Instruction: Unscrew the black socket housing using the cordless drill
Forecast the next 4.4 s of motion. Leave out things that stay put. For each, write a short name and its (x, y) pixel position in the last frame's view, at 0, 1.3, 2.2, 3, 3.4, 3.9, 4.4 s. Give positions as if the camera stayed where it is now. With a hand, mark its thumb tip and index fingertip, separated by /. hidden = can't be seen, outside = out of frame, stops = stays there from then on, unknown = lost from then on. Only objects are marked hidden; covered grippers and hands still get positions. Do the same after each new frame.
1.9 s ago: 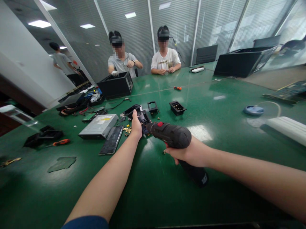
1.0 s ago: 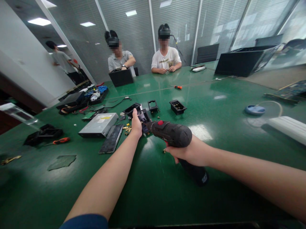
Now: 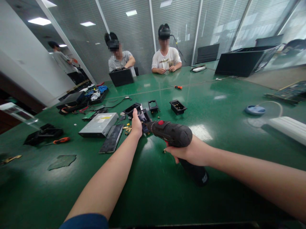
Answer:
right hand: (164, 153)/(158, 142) (166, 155)/(168, 147) (166, 154)/(168, 147) (166, 153)/(167, 147) (166, 154)/(167, 147) (165, 154)/(160, 146) (165, 154)/(165, 148)

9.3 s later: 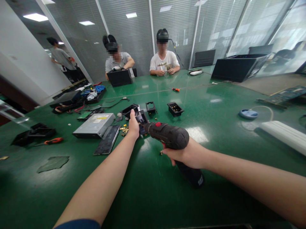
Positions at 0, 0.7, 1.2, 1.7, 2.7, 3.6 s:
right hand: (163, 156)/(165, 150) (162, 156)/(161, 149) (162, 156)/(157, 147) (162, 157)/(161, 150) (162, 157)/(161, 148) (162, 157)/(156, 146)

